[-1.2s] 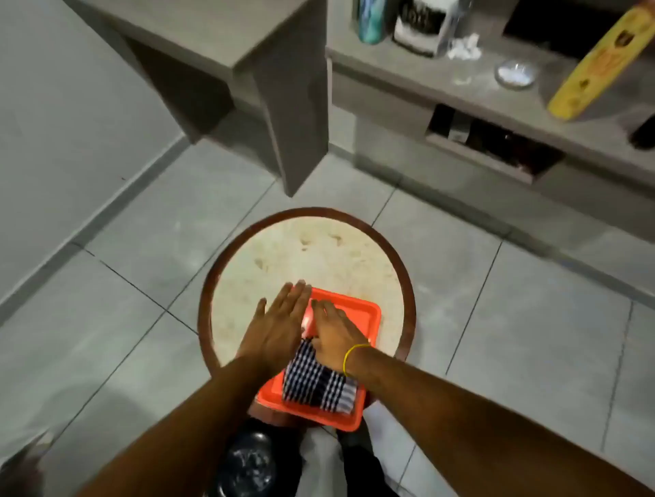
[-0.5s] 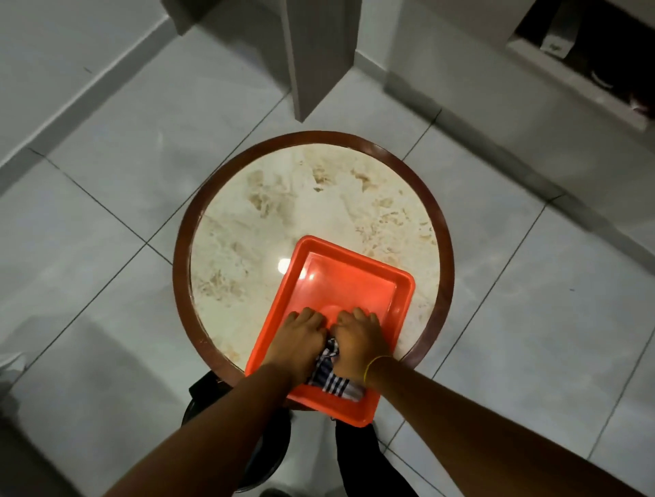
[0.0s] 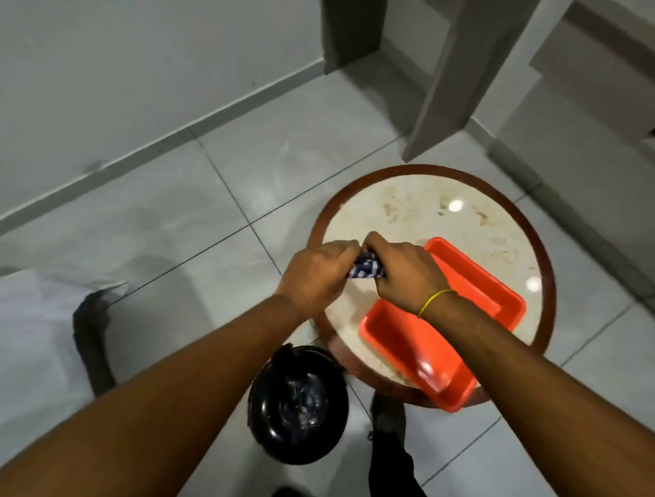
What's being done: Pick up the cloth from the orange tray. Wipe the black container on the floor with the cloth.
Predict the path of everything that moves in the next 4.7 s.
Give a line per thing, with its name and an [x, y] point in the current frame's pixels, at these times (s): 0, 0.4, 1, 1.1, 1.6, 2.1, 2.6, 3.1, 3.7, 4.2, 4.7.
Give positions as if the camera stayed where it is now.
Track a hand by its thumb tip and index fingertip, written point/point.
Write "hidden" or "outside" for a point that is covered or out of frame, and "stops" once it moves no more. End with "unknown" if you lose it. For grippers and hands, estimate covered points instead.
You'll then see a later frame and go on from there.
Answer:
black and white checkered cloth: [365, 265] [250, 338] [276, 397] [279, 395] [284, 421] [285, 423] [292, 380] [284, 406] [273, 440] [271, 423] [296, 384]
left hand: [337, 272]/[350, 254] [235, 348]/[243, 325] [250, 400]/[240, 394] [240, 395]/[249, 399] [239, 391]/[257, 394] [246, 388]/[264, 406] [250, 382]/[254, 410] [248, 386]/[252, 418] [243, 388]/[256, 412] [245, 387]/[256, 414] [246, 389]/[251, 417]
right hand: [380, 274]/[371, 256] [276, 339]/[259, 327] [274, 404]/[281, 370] [265, 398]/[273, 368] [286, 461]/[257, 444] [288, 462]/[259, 441] [280, 370]/[299, 346] unknown

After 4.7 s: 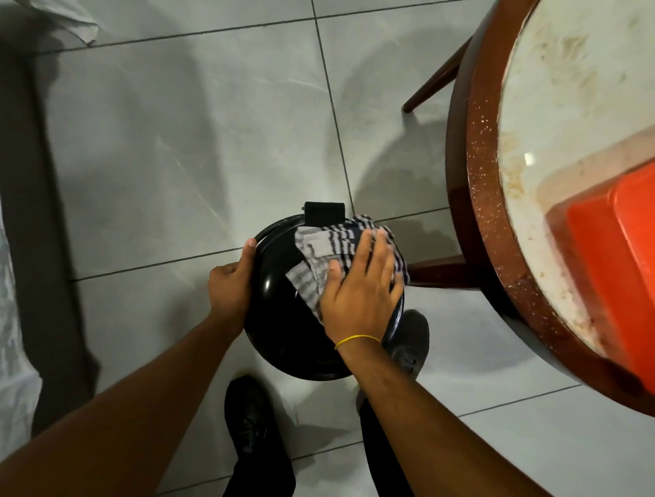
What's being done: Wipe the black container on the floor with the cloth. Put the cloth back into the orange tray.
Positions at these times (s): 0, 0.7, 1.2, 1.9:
black and white checkered cloth: [343, 264] [345, 313] [353, 353] outside
left hand: [252, 241]/[245, 284] [249, 244]/[246, 275] [345, 327]/[378, 304] outside
right hand: [337, 261]/[373, 234] [342, 339]/[394, 332] [367, 339]/[374, 325] outside

